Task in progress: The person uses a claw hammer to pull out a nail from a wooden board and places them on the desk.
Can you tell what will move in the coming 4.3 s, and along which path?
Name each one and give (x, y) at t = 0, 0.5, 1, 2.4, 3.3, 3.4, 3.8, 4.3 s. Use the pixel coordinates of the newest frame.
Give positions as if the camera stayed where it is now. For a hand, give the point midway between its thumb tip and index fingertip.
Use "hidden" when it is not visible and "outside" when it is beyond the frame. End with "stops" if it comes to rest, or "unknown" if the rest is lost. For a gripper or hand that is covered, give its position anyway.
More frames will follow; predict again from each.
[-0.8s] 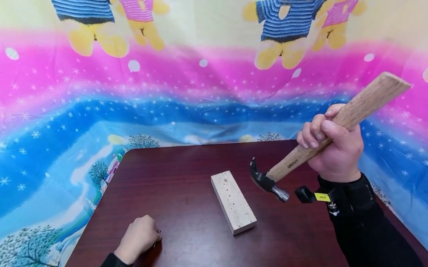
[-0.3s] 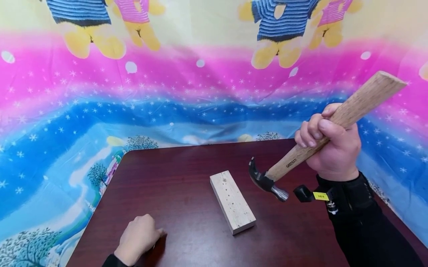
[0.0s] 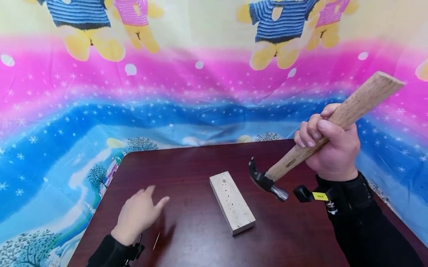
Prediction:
claw hammer with wooden handle: (304, 150) (296, 151) (281, 154) (247, 152) (203, 169) (198, 173) (192, 198) (192, 202)
left hand: (162, 194) (207, 160) (256, 161) (242, 165) (201, 183) (198, 187) (192, 206) (196, 220)
right hand: (322, 121) (310, 123) (288, 125) (250, 125) (267, 100) (266, 101) (264, 110) (264, 113)

